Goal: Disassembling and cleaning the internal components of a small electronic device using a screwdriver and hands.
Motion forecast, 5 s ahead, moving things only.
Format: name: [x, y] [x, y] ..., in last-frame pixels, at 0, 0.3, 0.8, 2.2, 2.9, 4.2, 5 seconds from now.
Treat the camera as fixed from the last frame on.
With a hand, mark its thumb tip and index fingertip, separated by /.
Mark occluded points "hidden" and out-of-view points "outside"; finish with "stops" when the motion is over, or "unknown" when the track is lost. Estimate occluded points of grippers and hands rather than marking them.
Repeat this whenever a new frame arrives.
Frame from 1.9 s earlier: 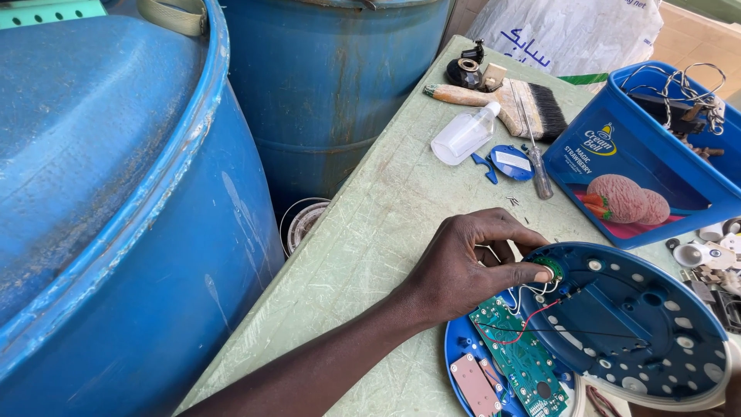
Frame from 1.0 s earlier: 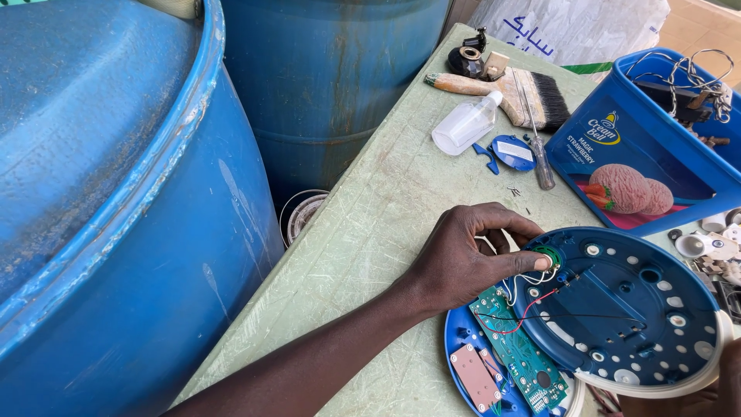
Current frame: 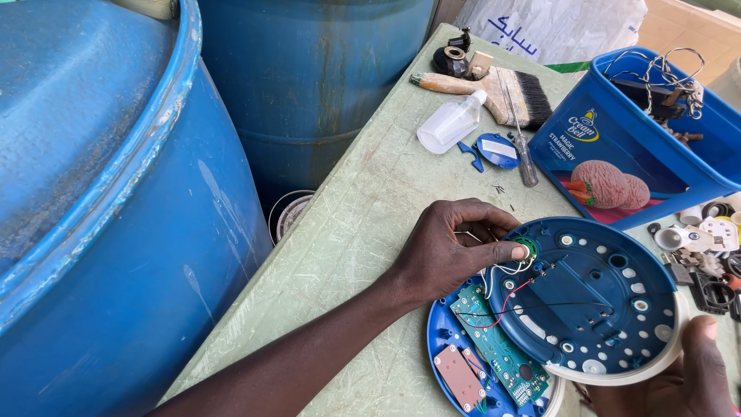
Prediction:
blue and white device back cover: [585, 299] [578, 299] [576, 295] [590, 293] [587, 302] [522, 350] [539, 335]
left hand: [527, 254]/[523, 229] [521, 253]/[521, 230] [521, 251]/[520, 229] [522, 251]/[530, 222] [521, 257]/[503, 244] [502, 272]/[499, 276] [507, 269]/[500, 276]
right hand: [711, 315]/[639, 282] [696, 310]/[632, 286] [606, 339]/[646, 269] [624, 327]/[670, 264] [626, 332]/[636, 287] outside/[497, 347] [508, 397]/[588, 277]

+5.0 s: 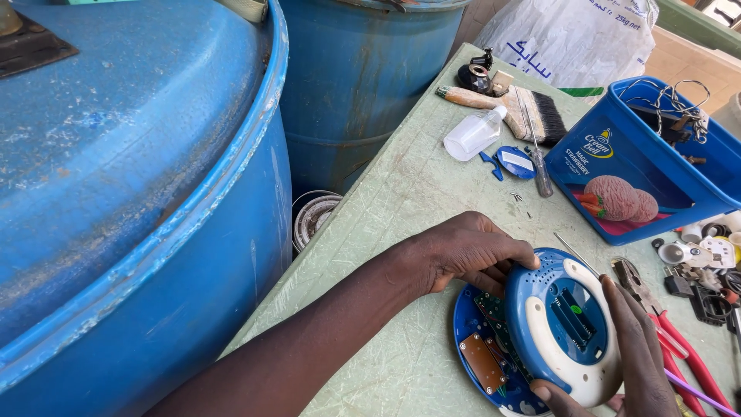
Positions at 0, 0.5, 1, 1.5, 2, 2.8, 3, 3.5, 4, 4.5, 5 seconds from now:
blue and white device back cover: [565, 327] [559, 336] [531, 344] [526, 344] [527, 328] [520, 323] [541, 303] [537, 327] [539, 307] [564, 278] [568, 282]
blue device front half with circuit board: [486, 347] [486, 347] [486, 347] [486, 347] [486, 347] hidden hidden hidden [489, 314] hidden hidden
left hand: [539, 264]/[529, 273] [538, 263]/[510, 278] [516, 274]/[478, 266] [507, 281]/[475, 277] [502, 280]/[478, 263] [527, 292]/[509, 286] [538, 287]/[525, 277] [555, 291]/[541, 281] [556, 252]/[547, 250] [514, 220]/[560, 240] [513, 228]/[552, 242]
right hand: [532, 384]/[609, 277] [526, 392]/[602, 288] [496, 398]/[571, 302] [479, 401]/[545, 301] [497, 367]/[544, 306] [531, 353]/[548, 327] unknown

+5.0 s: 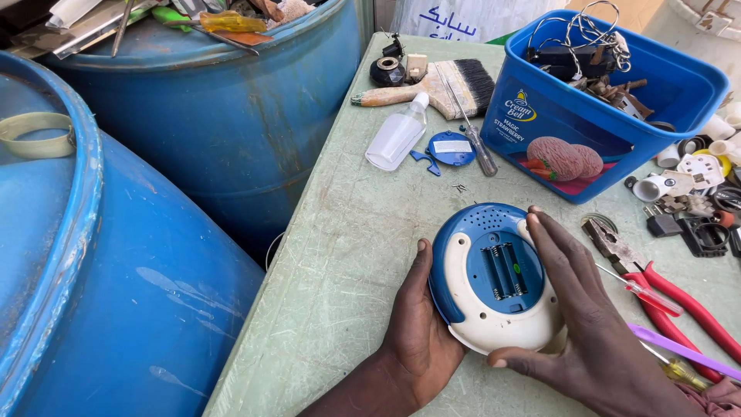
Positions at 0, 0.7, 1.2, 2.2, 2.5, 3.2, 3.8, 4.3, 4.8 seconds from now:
blue and white device back cover: [500, 278] [495, 279] [497, 281] [494, 280] [493, 282] [495, 286] [514, 294] stops
left hand: [425, 238]/[483, 233] [417, 248]/[474, 238] [420, 245]/[481, 236] [459, 248]/[492, 239] [486, 272]/[492, 248] [487, 273]/[493, 251] [495, 281]/[505, 255] [497, 281]/[508, 258] [488, 279]/[497, 260]
right hand: [493, 361]/[531, 216] [482, 360]/[538, 217] [474, 365]/[547, 219] [466, 365]/[518, 235] [469, 366]/[520, 238] [469, 365]/[523, 240] [559, 280]/[541, 241] [563, 277]/[545, 244] [565, 282]/[543, 245]

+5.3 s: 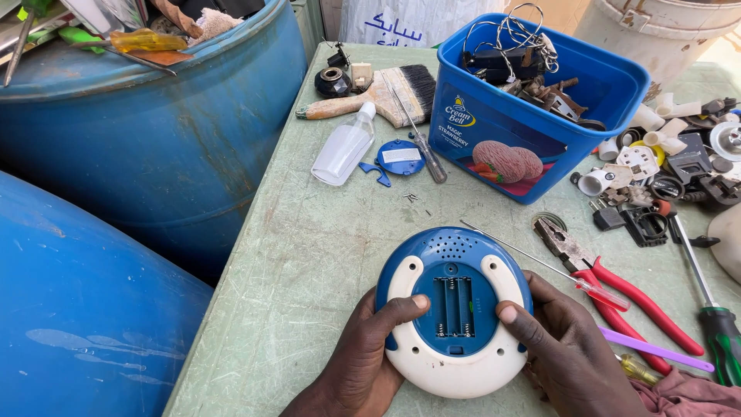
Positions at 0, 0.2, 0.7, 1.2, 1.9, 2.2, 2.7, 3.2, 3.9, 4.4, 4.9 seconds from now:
blue and white device back cover: [454, 310] [449, 311] [454, 322] [453, 328] [455, 338] [457, 343] [453, 349] [381, 273] [393, 297] [396, 305] [399, 308]
blue device front half with circuit board: hidden hidden hidden [455, 261] [456, 277] [455, 286] [451, 293] [373, 240] [389, 274] [396, 283] [396, 289]
long thin screwdriver with red handle: [548, 266] [548, 266] [548, 266] [548, 266] [548, 266] [548, 266] [548, 266] [548, 266] [552, 284] [574, 266] [567, 267]
left hand: [428, 297]/[439, 271] [426, 285]/[422, 249] [428, 285]/[438, 268] [437, 313]/[440, 272] [449, 336]/[448, 285] [455, 349]/[452, 289] [464, 356]/[462, 293] [394, 285]/[379, 230] [406, 310]/[395, 256] [408, 319]/[413, 262] [408, 321]/[418, 269]
right hand: [495, 306]/[475, 267] [492, 314]/[475, 273] [502, 301]/[470, 267] [504, 334]/[476, 294] [507, 350]/[515, 292] [506, 356]/[516, 306] [505, 363]/[510, 309] [600, 288]/[589, 294] [573, 304]/[570, 286] [647, 274]/[612, 262] [655, 260]/[623, 247]

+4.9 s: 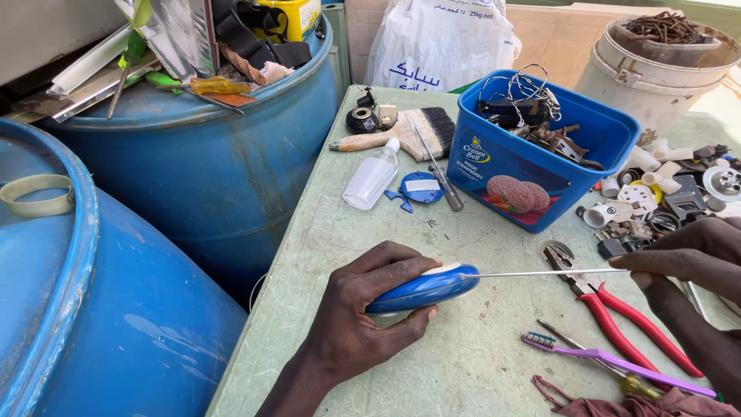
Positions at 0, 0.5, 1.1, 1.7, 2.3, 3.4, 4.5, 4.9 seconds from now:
blue and white device back cover: [426, 297] [422, 290] [443, 313] [445, 314] [445, 313] [437, 308] [441, 304] [462, 299]
blue device front half with circuit board: [424, 280] [421, 275] [441, 299] [442, 299] [443, 296] [437, 293] hidden hidden
long thin screwdriver with red handle: [567, 272] [538, 287] [591, 319] stops
left hand: [433, 308]/[443, 264] [430, 305]/[439, 251] [456, 327]/[466, 273] [464, 328]/[465, 270] [461, 332]/[461, 270] [455, 318]/[457, 270] [421, 268]/[438, 247] [429, 272]/[434, 287]
right hand: [642, 269]/[616, 259] [555, 292]/[553, 281] [476, 324]/[473, 294] [470, 322]/[475, 282] [467, 323]/[477, 291] [457, 315]/[459, 288] [459, 299]/[450, 259] [484, 270]/[474, 250]

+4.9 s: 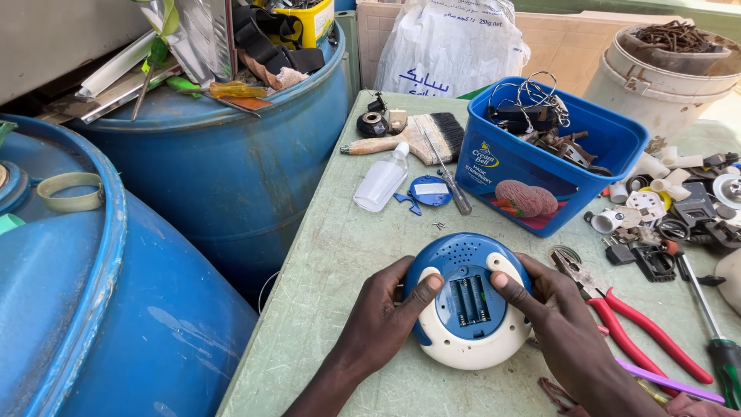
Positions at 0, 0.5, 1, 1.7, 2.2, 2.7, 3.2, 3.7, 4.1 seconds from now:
blue and white device back cover: [469, 301] [470, 309] [473, 319] [471, 315] [468, 315] [447, 323] [439, 321] stops
left hand: [438, 274]/[442, 289] [441, 276]/[435, 302] [441, 275]/[428, 309] [443, 278]/[438, 304] [442, 278]/[448, 293] [432, 270]/[431, 288] [422, 279]/[411, 269] [424, 282]/[409, 268] [423, 283]/[407, 275]
right hand: [491, 273]/[481, 254] [493, 278]/[478, 260] [496, 284]/[486, 266] [494, 291]/[485, 264] [492, 291]/[482, 264] [470, 304]/[463, 294] [458, 303]/[465, 283] [454, 280]/[460, 252] [416, 210]/[403, 195]

